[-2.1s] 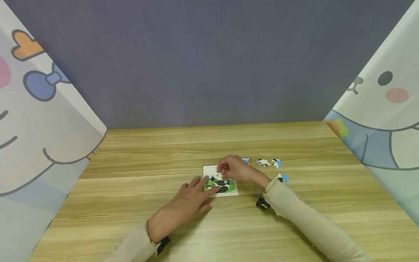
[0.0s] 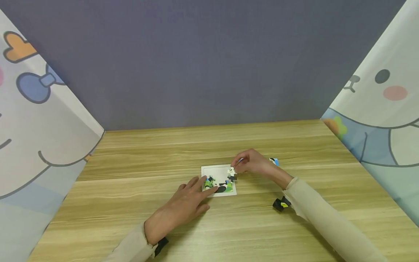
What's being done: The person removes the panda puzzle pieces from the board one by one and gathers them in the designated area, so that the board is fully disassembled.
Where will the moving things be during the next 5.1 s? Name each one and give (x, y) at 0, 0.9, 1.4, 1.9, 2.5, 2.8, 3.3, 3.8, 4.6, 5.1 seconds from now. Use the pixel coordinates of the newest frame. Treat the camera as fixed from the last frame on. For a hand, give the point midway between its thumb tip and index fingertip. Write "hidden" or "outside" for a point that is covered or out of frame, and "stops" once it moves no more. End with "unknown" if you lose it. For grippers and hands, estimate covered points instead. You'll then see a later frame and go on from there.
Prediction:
black and white puzzle piece: (232, 175) (258, 173) (262, 175) stops
right hand: (234, 171) (261, 169) (265, 171) (265, 171) (263, 171) (258, 171) (237, 172) (220, 175) (211, 178) (212, 178)

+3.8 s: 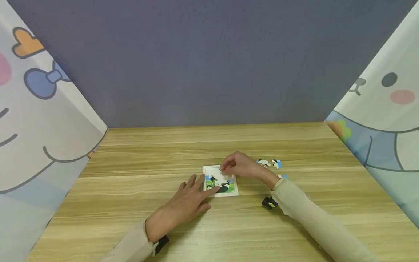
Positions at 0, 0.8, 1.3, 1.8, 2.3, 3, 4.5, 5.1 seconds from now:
blue, green and black puzzle piece: (211, 179) (211, 179) (211, 178) (211, 179) (211, 179) (213, 173) (245, 175) (250, 175)
right hand: (222, 175) (213, 178) (214, 178) (215, 179) (214, 179) (217, 172) (251, 176) (256, 175)

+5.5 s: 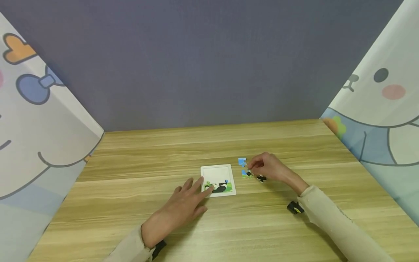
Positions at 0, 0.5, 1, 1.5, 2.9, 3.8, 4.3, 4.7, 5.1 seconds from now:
green corner puzzle piece with blue tab: (228, 186) (228, 186) (228, 186) (229, 186) (228, 186) (234, 185) (248, 184) (264, 183) (271, 183)
right hand: (252, 173) (244, 175) (229, 179) (229, 187) (230, 186) (236, 184) (252, 183) (267, 183) (275, 181)

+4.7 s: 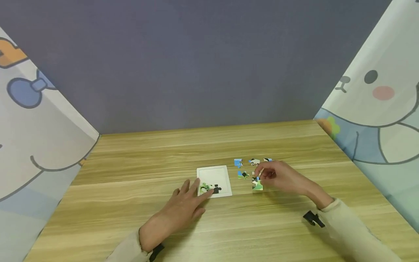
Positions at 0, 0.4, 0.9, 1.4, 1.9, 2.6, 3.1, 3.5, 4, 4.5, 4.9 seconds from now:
green corner puzzle piece with blue tab: (257, 184) (265, 183) (276, 186) (276, 187) (276, 190) stops
right hand: (261, 184) (269, 182) (280, 184) (281, 187) (281, 189) (267, 184) (234, 184) (219, 189) (218, 193) stops

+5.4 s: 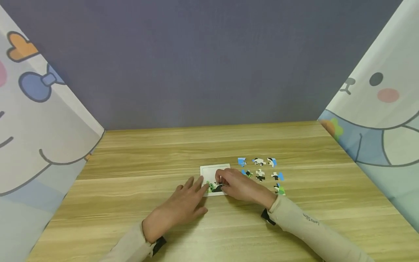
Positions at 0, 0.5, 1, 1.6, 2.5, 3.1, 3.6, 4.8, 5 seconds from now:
mostly black puzzle piece with green: (217, 187) (217, 187) (228, 183) (251, 180) (257, 188) (258, 189) (259, 191) hidden hidden
right hand: (221, 189) (222, 188) (234, 184) (258, 181) (264, 190) (263, 190) (261, 187) (210, 186) (210, 187)

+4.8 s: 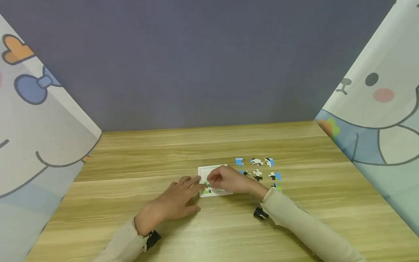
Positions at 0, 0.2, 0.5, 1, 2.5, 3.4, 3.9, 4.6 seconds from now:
green and white corner puzzle piece: (206, 188) (206, 188) (205, 191) (205, 192) (206, 192) (222, 191) (238, 189) (241, 192)
left hand: (202, 199) (200, 190) stops
right hand: (207, 187) (208, 188) (206, 191) (205, 193) (207, 191) (223, 190) (241, 188) (242, 193)

